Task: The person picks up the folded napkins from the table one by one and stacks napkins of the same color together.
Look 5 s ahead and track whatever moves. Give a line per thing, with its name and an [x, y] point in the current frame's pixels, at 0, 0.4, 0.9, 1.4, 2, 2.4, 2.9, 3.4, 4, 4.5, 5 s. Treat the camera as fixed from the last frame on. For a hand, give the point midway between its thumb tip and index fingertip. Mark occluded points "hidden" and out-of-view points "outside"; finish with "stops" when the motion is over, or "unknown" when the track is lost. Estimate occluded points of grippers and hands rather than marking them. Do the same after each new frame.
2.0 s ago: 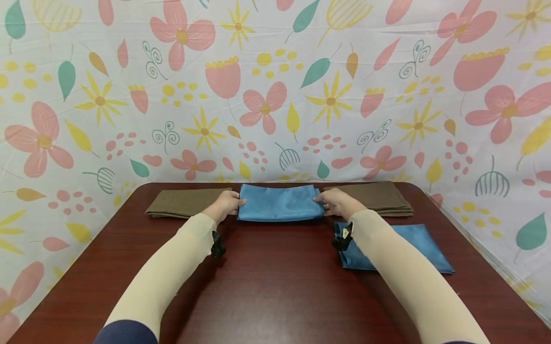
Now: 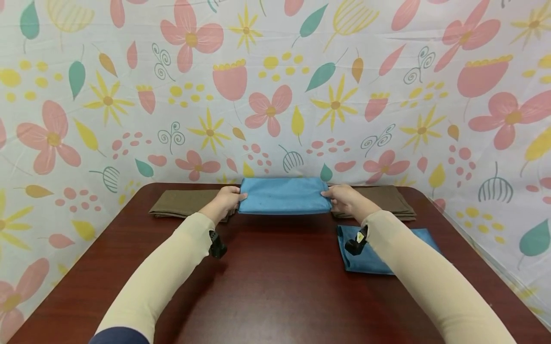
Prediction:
folded blue napkin: [285, 195] [285, 194] [285, 195] [288, 197] [292, 199] [294, 201] [301, 202] [308, 204] [319, 208] [329, 211] [340, 212]
left hand: [253, 192] [255, 192] [253, 192] [257, 195] [259, 197] [260, 199] [267, 201] [273, 204] [282, 210] [292, 212] [303, 212]
right hand: [330, 190] [334, 189] [335, 189] [339, 190] [342, 192] [344, 194] [351, 194] [357, 196] [368, 198] [377, 200] [390, 202]

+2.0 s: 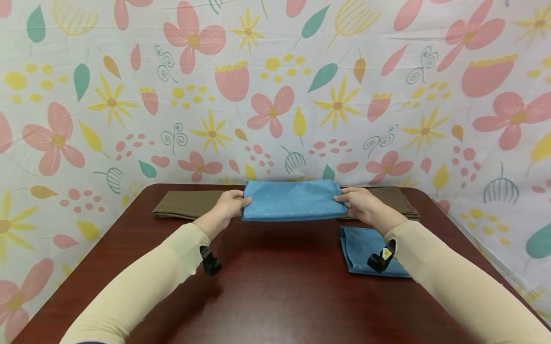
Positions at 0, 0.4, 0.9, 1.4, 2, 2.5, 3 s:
folded blue napkin: [294, 200] [297, 202] [303, 203] [310, 205] [321, 209] [331, 212] [343, 213]
left hand: [261, 198] [262, 199] [269, 201] [275, 205] [284, 211] [294, 213] [305, 213]
right hand: [344, 193] [346, 195] [354, 194] [359, 197] [371, 199] [380, 201] [393, 202]

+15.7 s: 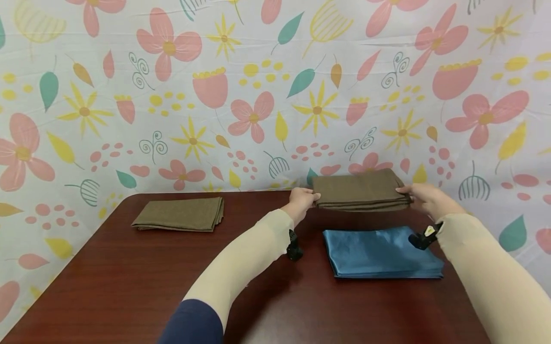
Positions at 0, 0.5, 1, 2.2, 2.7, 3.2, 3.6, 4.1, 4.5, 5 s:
folded brown napkin: [359, 189] [357, 185] [355, 183] [334, 179] [318, 178] [301, 176] [287, 176] [277, 176] [266, 176] [255, 174]
left hand: [327, 193] [324, 188] [321, 186] [298, 176] [283, 174] [265, 171] [253, 173] [241, 174] [230, 173] [219, 172]

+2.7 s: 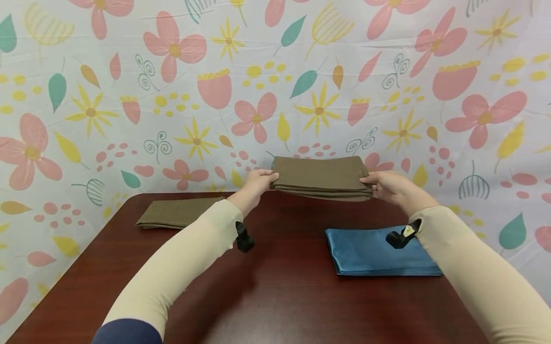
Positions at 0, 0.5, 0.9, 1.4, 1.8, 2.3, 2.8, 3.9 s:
folded brown napkin: [320, 178] [304, 175] [290, 176] [280, 176] [269, 175] [258, 174] [247, 175] [221, 179]
left hand: [286, 173] [269, 171] [256, 172] [245, 174] [234, 172] [223, 172] [211, 174] [187, 178]
right hand: [368, 175] [351, 175] [340, 175] [330, 175] [321, 175] [312, 172] [303, 174] [276, 178]

